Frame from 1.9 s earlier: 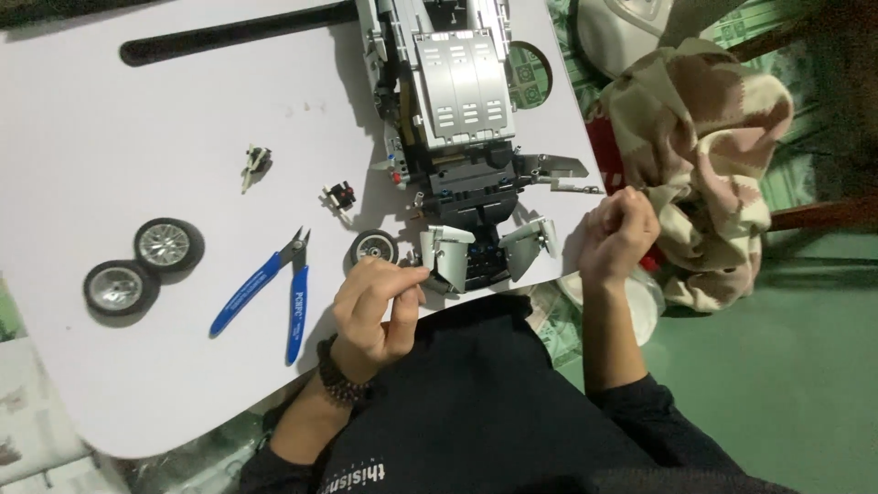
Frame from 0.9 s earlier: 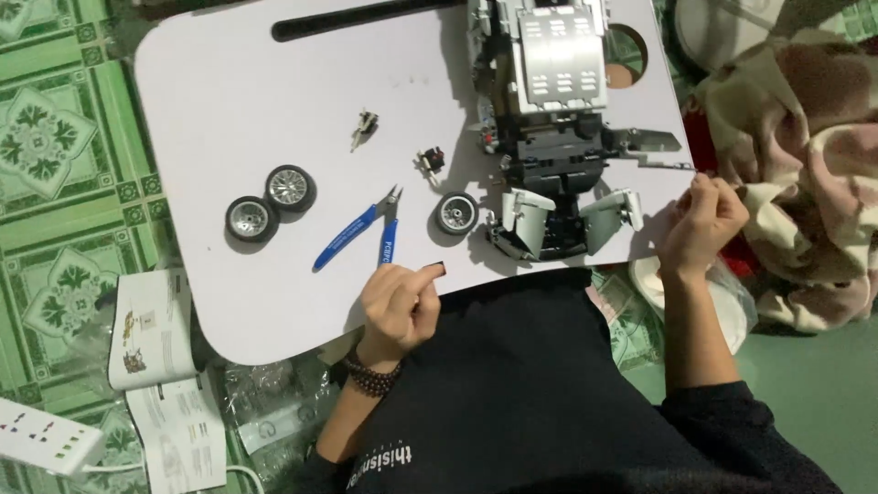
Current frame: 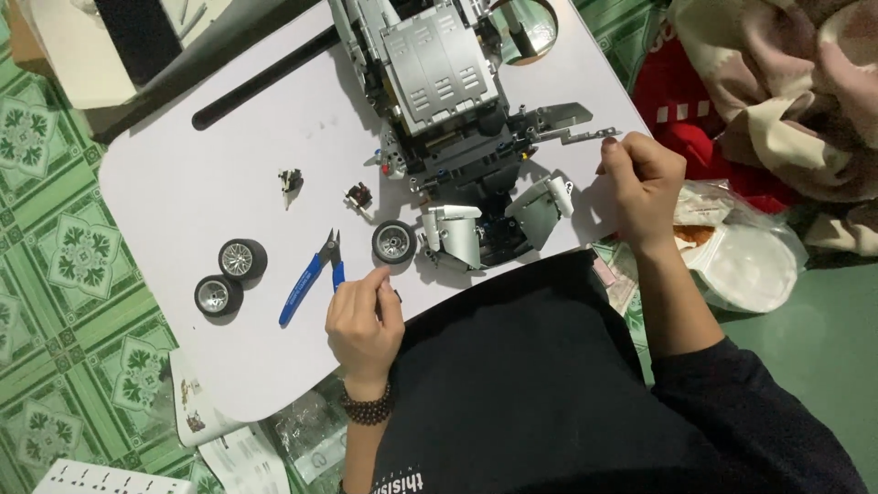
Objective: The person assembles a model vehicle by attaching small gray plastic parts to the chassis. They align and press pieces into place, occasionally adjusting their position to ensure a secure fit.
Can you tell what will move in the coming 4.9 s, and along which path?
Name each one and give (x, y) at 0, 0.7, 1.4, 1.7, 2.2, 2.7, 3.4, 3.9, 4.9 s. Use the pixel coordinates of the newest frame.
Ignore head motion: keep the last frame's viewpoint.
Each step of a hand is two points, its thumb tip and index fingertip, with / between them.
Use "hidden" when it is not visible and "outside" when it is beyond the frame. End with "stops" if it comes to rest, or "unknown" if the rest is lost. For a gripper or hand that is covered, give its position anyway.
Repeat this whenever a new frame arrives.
left hand: (378, 280)/(387, 271) (380, 278)/(389, 271) (381, 278)/(390, 271) (380, 278)/(389, 272) (380, 281)/(384, 267) (464, 253)/(443, 200) (470, 268)/(447, 213) stops
right hand: (606, 134)/(599, 174) (597, 140)/(592, 168) (597, 141)/(592, 169) (596, 142)/(591, 170) (613, 148)/(601, 165) (524, 248)/(504, 200) (525, 257)/(509, 197) (520, 260)/(507, 196) (507, 259)/(502, 214)

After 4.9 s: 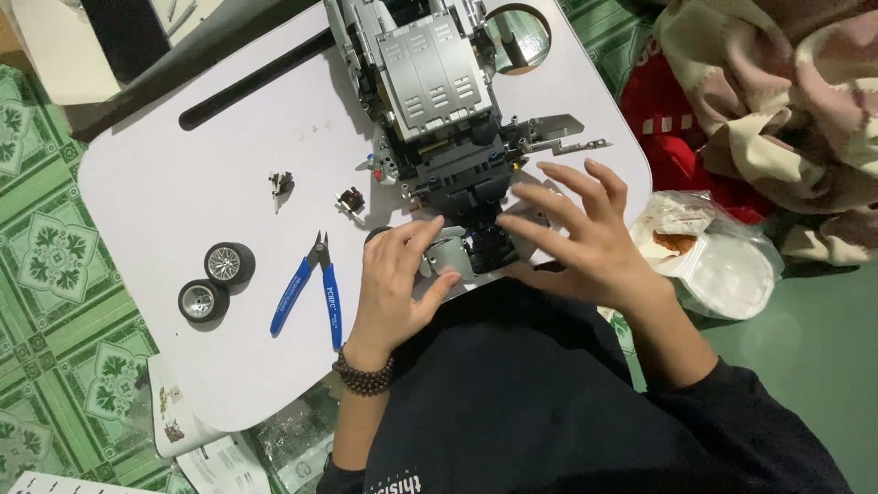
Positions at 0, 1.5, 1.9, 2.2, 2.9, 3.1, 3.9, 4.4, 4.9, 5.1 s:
curved silver fender piece: (525, 225) (536, 214) (536, 214) (539, 215) (539, 216) (539, 213) (535, 215) (535, 215) (541, 203) (540, 201)
curved silver fender piece: (449, 254) (454, 248) (455, 243) (455, 248) (458, 239) (460, 239) (459, 239) stops
left hand: (460, 275)/(440, 218) (470, 276)/(450, 215) (449, 288)/(423, 261) (486, 324)/(468, 269) (503, 335)/(482, 260) (512, 338)/(490, 257) (484, 352)/(494, 303) (403, 311)/(388, 285) (454, 249)/(434, 215) (454, 251)/(433, 217)
right hand: (503, 267)/(499, 223) (505, 237)/(518, 200) (553, 249)/(568, 172) (543, 255)/(537, 182) (548, 235)/(532, 193) (544, 234)/(534, 201) (552, 242)/(572, 161) (498, 249)/(514, 225) (467, 232)/(473, 225) (466, 230)/(476, 218)

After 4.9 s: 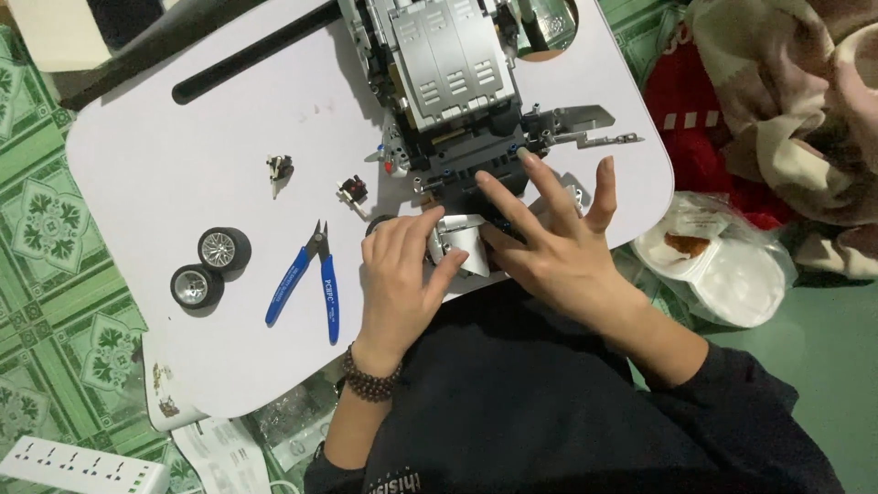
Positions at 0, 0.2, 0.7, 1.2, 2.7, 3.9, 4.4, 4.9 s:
left hand: (461, 252)/(442, 214) (461, 254)/(442, 216) (467, 262)/(441, 224) (472, 263)/(449, 217) (478, 259)/(453, 205) (474, 254)/(456, 208) (472, 254)/(459, 208) (473, 249)/(463, 202)
right hand: (476, 233)/(483, 227) (475, 232)/(486, 219) (476, 233)/(492, 233) (559, 219)/(558, 167) (520, 198)/(523, 177) (499, 234)/(499, 230) (498, 241)/(503, 227) (502, 257)/(519, 199)

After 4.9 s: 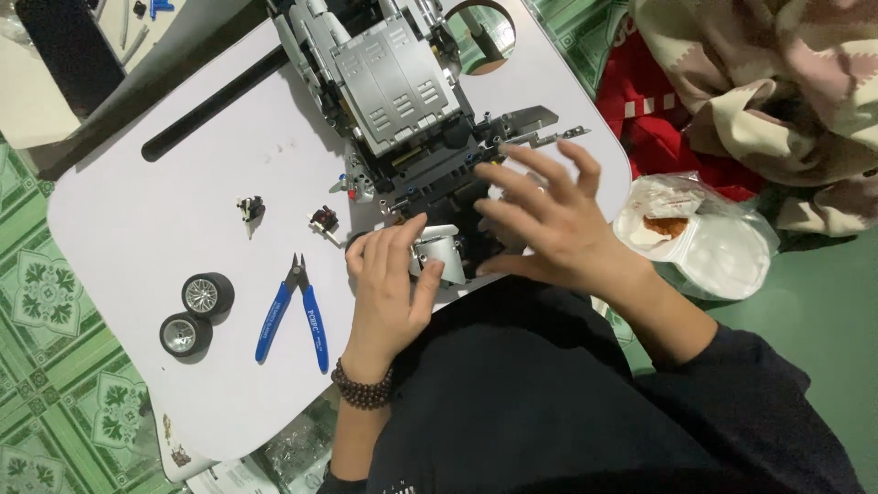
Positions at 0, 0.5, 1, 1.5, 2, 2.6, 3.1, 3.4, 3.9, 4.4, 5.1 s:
small black tile: hidden (365, 323) (365, 323) (365, 323) (365, 323) (365, 323) (365, 323) (365, 323) (365, 323) (349, 311) (350, 308)
left hand: (441, 260)/(426, 216) (498, 285)/(481, 250) (501, 283)/(483, 256) (486, 255)/(473, 230) (481, 250)/(469, 232) (430, 285)/(404, 245) (431, 263)/(409, 229) (430, 260)/(408, 230) (316, 291)/(307, 265) (352, 309)/(343, 309) (328, 312)/(322, 307)
right hand: (473, 263)/(477, 206) (549, 204)/(556, 167) (504, 271)/(497, 184) (502, 255)/(491, 181) (493, 251)/(491, 182) (536, 222)/(519, 165) (491, 233)/(486, 191) (488, 230)/(486, 191) (541, 341)/(532, 307) (423, 300)/(408, 296) (439, 294)/(431, 291)

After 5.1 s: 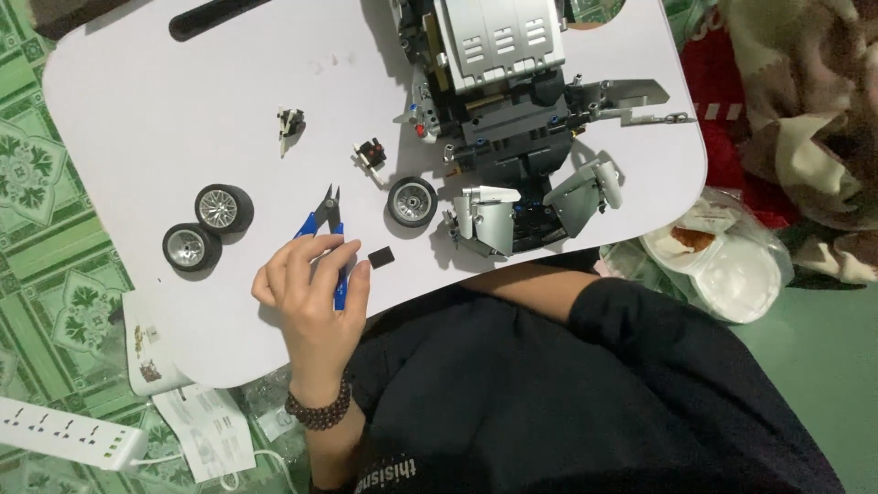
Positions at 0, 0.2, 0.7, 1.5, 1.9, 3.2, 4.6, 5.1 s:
flat gray trapezoid hood panel: hidden hidden hidden (540, 279) (546, 284) (529, 238) (541, 244) (534, 236)
curved silver fender piece: (488, 218) (488, 218) (488, 218) (488, 218) (488, 218) (499, 224) hidden (529, 223)
left hand: (368, 256)/(360, 250) (371, 260)/(365, 251) (364, 277)/(366, 254) (525, 332)/(517, 247) (527, 312)/(515, 282) (503, 231)/(515, 186) (554, 173)/(581, 155) (533, 205)/(555, 154)
right hand: (463, 260)/(455, 255) (477, 274)/(470, 270) (493, 327)/(480, 322) (564, 275)/(553, 248) (574, 267)/(584, 216) (560, 239)/(567, 238) (551, 264)/(552, 256) (548, 261)/(557, 243)

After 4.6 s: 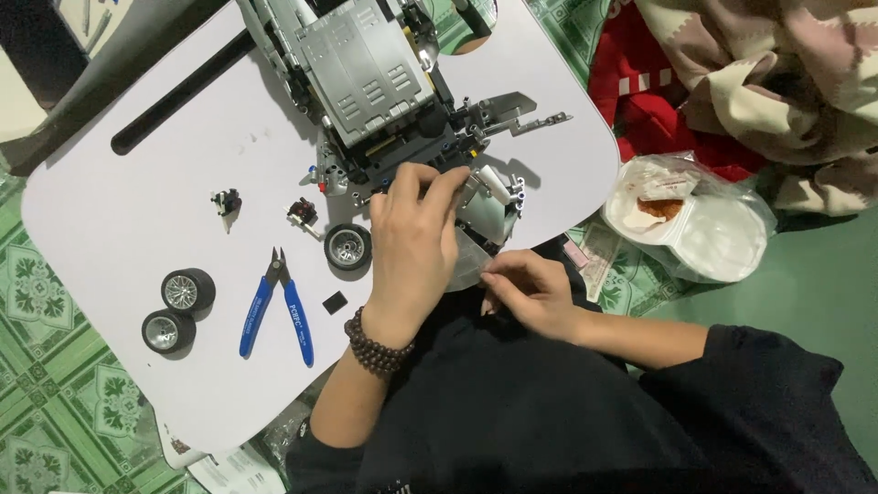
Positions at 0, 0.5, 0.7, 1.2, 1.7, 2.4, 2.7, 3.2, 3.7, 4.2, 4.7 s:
left hand: (446, 197)/(464, 176) (429, 233)/(432, 183) (430, 264)/(422, 220) (426, 269)/(435, 218) (459, 290)/(444, 219) (421, 264)/(428, 217) (425, 264)/(432, 215) (462, 286)/(442, 227) (472, 282)/(441, 222) (470, 274)/(433, 223) (471, 273)/(440, 219)
right hand: (482, 277)/(481, 270) (478, 275)/(482, 257) (478, 273)/(482, 259) (474, 279)/(472, 252) (471, 273)/(473, 257) (470, 275)/(450, 235) (474, 269)/(448, 237) (475, 271)/(450, 214) (478, 248)/(450, 204) (473, 262)/(443, 212) (461, 251)/(460, 163)

